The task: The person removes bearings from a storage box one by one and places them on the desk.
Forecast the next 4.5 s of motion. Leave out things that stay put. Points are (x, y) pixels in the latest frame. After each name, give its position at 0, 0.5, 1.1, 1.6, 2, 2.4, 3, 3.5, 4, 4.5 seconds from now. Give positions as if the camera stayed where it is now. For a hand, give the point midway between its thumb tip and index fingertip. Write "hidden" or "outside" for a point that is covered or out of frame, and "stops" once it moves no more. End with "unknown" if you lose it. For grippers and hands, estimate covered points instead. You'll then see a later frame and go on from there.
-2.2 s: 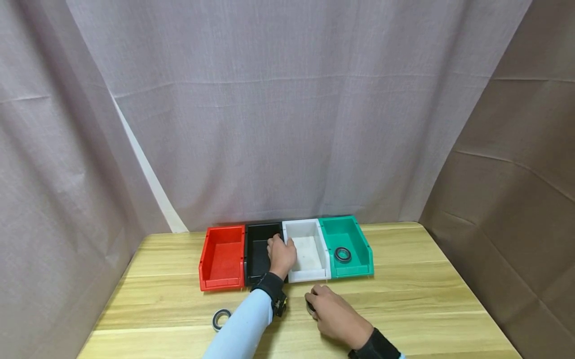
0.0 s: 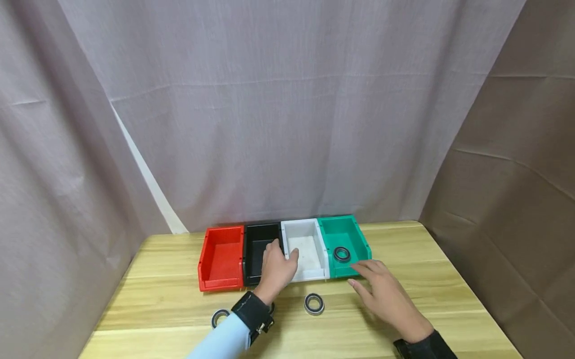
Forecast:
left hand: (296, 243) (312, 259) (322, 256) (332, 236) stops
right hand: (358, 272) (368, 277) (367, 276) (369, 276) (371, 277) (370, 279) (367, 278) (362, 270) (354, 254) (345, 247)

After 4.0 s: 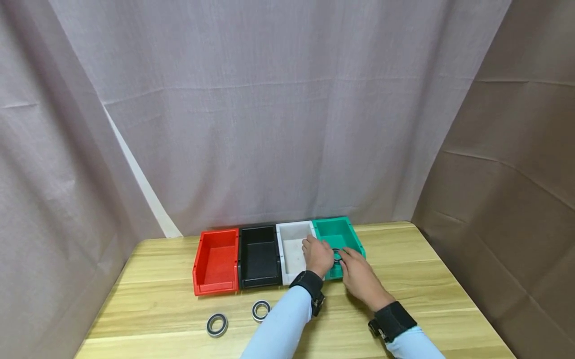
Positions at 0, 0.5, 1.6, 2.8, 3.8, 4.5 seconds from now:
black and silver ring bearing: (338, 256) (336, 252) (335, 252) (337, 252) (354, 277) (354, 295)
right hand: (349, 255) (340, 248) (339, 250) (342, 247) (358, 272) (358, 292)

